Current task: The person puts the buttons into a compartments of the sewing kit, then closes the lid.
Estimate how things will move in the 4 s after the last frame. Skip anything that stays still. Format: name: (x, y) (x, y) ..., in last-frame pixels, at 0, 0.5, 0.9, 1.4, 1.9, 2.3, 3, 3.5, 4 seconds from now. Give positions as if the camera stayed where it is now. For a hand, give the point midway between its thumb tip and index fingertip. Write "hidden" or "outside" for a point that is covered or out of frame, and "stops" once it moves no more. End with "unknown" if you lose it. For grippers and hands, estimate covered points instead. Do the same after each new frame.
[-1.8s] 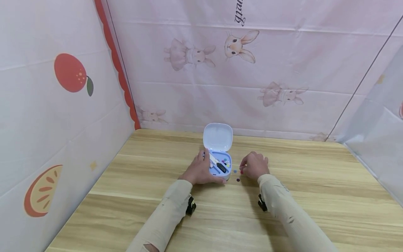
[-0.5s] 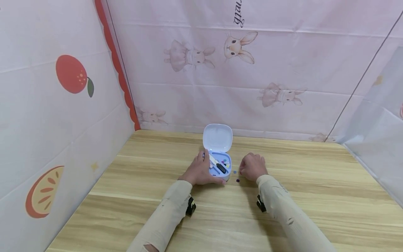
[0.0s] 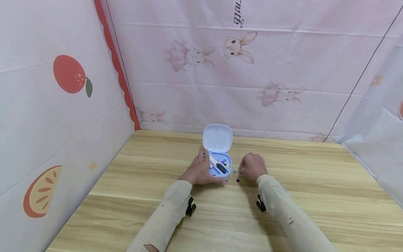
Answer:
right hand: (239, 170) (235, 158) (227, 156) (221, 158) stops

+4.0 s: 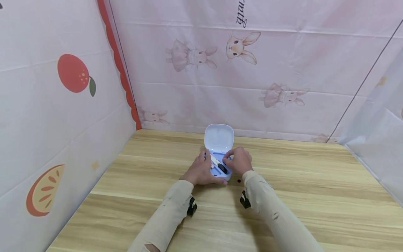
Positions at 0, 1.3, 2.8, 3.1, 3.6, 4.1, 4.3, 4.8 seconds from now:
right hand: (220, 159) (238, 161) (239, 172) stops

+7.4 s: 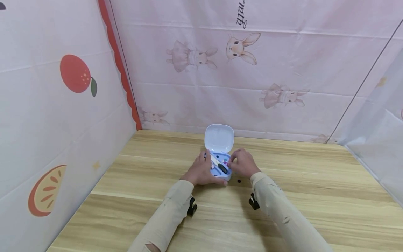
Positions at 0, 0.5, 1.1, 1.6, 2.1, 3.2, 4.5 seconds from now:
right hand: (227, 165) (227, 165) (229, 159) (241, 160) (242, 165) (242, 169) (244, 169)

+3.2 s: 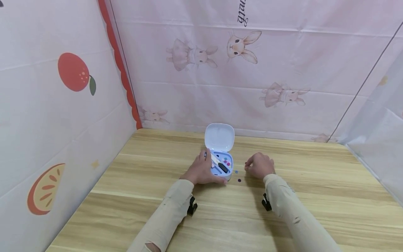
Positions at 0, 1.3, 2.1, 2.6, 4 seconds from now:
reddish-brown button: (246, 167) (246, 169) (235, 159) (228, 161) hidden
right hand: (242, 168) (245, 169) (233, 160) (226, 164) (223, 164)

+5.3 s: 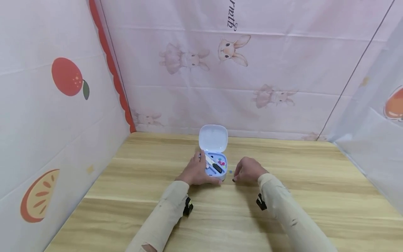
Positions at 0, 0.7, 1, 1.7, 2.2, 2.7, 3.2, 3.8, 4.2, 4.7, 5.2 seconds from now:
dark purple button: (234, 180) (236, 177) (237, 177) hidden hidden (235, 165) (226, 162) hidden hidden hidden (223, 165)
right hand: (232, 179) (232, 177) (233, 176) (234, 174) (235, 173) (235, 165) (226, 162) (222, 164) stops

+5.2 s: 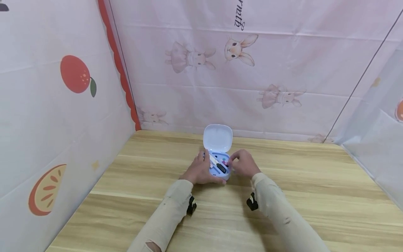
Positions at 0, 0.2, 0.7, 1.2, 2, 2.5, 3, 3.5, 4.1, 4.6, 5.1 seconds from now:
black button: hidden hidden (244, 164) (244, 165) (244, 167) (244, 169) (244, 169) (243, 166) (233, 160) (228, 162) (227, 163)
right hand: (226, 163) (231, 158) (242, 161) (242, 165) (242, 168) (243, 170) (244, 170) (242, 166) (232, 160) (226, 162) (226, 164)

